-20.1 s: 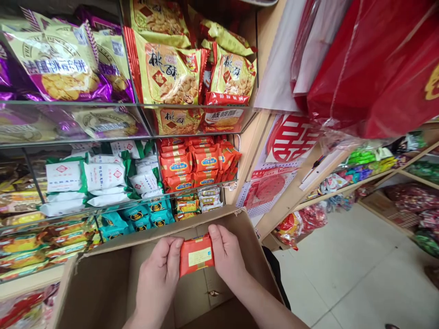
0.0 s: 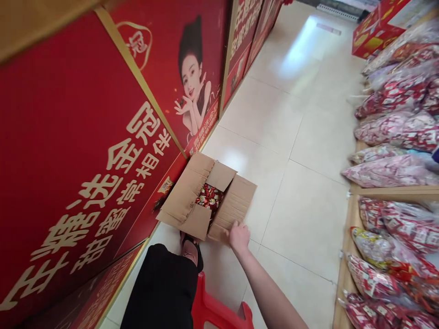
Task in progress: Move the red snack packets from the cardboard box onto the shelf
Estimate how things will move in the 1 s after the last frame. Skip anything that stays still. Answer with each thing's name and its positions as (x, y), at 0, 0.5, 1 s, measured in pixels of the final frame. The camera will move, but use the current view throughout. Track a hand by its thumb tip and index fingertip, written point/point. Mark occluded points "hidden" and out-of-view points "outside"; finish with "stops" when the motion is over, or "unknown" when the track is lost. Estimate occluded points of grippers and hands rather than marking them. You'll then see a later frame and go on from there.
right hand: (226, 229)/(232, 225) (218, 217)/(221, 206) (226, 233)/(227, 222)

